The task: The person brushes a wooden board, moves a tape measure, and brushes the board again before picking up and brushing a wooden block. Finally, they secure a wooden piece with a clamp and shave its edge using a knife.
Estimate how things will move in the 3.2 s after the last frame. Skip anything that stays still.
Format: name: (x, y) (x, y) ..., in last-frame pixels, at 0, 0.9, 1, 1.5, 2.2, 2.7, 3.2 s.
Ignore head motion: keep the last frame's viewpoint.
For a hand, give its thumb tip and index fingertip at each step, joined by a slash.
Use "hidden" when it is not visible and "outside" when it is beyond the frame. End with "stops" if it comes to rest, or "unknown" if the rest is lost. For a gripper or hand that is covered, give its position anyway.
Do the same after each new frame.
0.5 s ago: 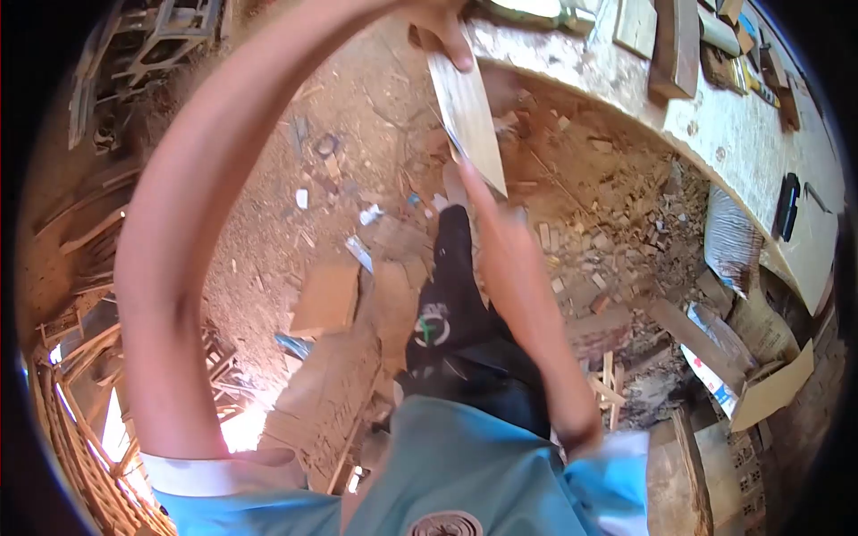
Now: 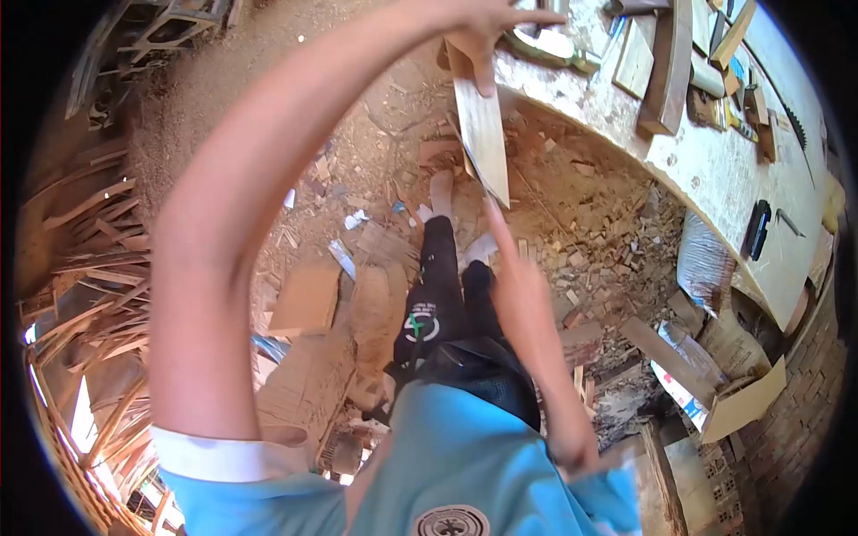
long thin metal knife: (476, 169) (524, 217) (515, 216) (473, 169) (471, 173) (492, 192) (485, 194)
left hand: (475, 90)/(563, 14) (466, 170)/(467, 163) (459, 167)/(462, 162) (463, 168)/(466, 164) (463, 168)/(467, 166) (467, 169)/(469, 165) (458, 167)/(460, 164)
right hand: (506, 265)/(501, 201) (547, 350)/(557, 294) (543, 350)/(548, 289) (523, 296)/(512, 216) (511, 270)/(495, 194) (544, 335)/(538, 251) (521, 323)/(518, 244)

